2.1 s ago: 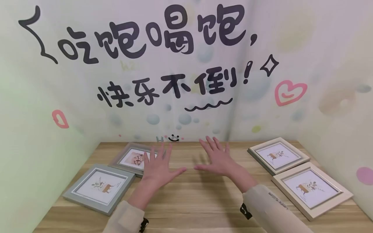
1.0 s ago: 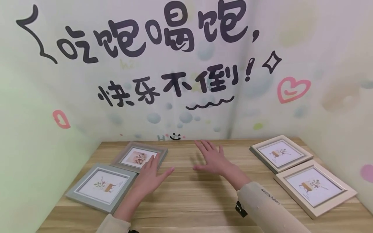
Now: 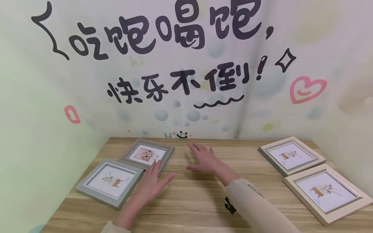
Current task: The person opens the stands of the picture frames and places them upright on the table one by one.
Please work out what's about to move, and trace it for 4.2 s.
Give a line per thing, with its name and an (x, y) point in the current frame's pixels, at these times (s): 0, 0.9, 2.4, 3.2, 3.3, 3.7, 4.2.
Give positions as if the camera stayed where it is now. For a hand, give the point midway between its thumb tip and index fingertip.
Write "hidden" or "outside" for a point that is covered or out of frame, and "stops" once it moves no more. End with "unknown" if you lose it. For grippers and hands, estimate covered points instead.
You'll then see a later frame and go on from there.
taupe picture frame with pink flower photo: (146, 155) (146, 155) (156, 156) (162, 155) (164, 154) (172, 147) (185, 144)
left hand: (166, 166) (157, 174) (152, 173) (153, 173) (154, 172) (159, 169) (167, 160)
right hand: (186, 154) (172, 150) (180, 151) (186, 156) (188, 156) (195, 160) (206, 163)

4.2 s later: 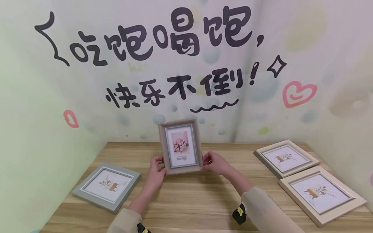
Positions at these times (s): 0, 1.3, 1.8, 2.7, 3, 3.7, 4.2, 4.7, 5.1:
taupe picture frame with pink flower photo: (181, 147) (192, 154) (192, 159) (191, 159) (191, 160) (190, 161) (187, 165) (184, 165) (183, 164)
left hand: (164, 163) (174, 161) (175, 163) (169, 151) (178, 145) (196, 153) (194, 159) (188, 159) (185, 162)
right hand: (202, 165) (207, 174) (208, 177) (207, 176) (206, 176) (203, 179) (195, 184) (193, 167) (186, 162)

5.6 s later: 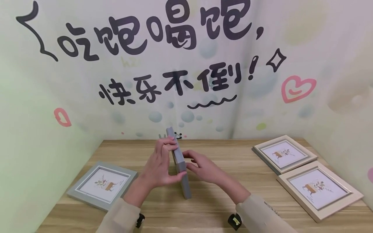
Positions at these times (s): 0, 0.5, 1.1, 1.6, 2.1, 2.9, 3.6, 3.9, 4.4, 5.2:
left hand: (180, 158) (182, 158) (183, 158) (183, 159) (183, 159) (183, 160) (182, 161) (183, 161) (183, 161) (167, 145)
right hand: (180, 159) (183, 157) (184, 156) (182, 159) (182, 158) (183, 159) (190, 168) (193, 184) (189, 195) (186, 192)

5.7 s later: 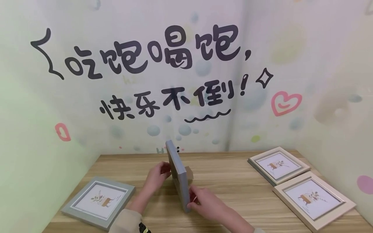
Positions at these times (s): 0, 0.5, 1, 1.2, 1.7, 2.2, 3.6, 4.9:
taupe picture frame with pink flower photo: (178, 176) (181, 177) (182, 175) (184, 173) (187, 167) (194, 151) (197, 156) (198, 159)
left hand: (170, 169) (167, 172) (167, 172) (166, 173) (167, 171) (176, 160) (181, 169) (173, 176)
right hand: (186, 201) (197, 204) (197, 205) (198, 201) (200, 189) (208, 164) (212, 169) (216, 170)

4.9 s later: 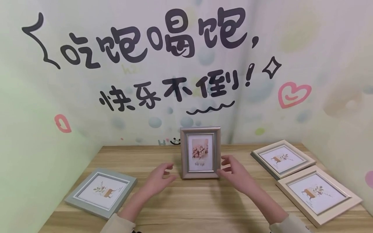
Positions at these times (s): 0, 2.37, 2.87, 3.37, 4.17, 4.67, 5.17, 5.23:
blue-gray picture frame with plant print: (102, 192) (103, 191) (109, 191) (125, 186) (132, 183) (135, 181) (139, 168) (140, 167)
right hand: (218, 165) (133, 185) (136, 190) (146, 190) (152, 187) (157, 187) (161, 177) (162, 176)

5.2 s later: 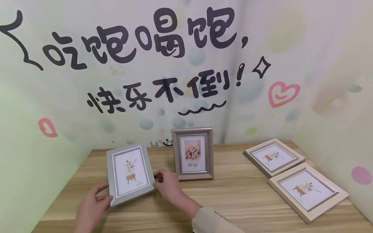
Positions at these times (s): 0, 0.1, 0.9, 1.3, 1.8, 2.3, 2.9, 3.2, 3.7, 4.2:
blue-gray picture frame with plant print: (130, 172) (131, 171) (145, 168) (147, 172) (147, 178) (145, 181) (143, 183) (143, 184) (141, 186) (139, 187)
left hand: (110, 189) (111, 188) (128, 177) (132, 178) (131, 178) (136, 168) (137, 168) (136, 168) (132, 169) (130, 171)
right hand: (153, 180) (154, 179) (163, 185) (166, 190) (162, 198) (161, 199) (161, 203) (165, 197) (152, 178) (141, 178)

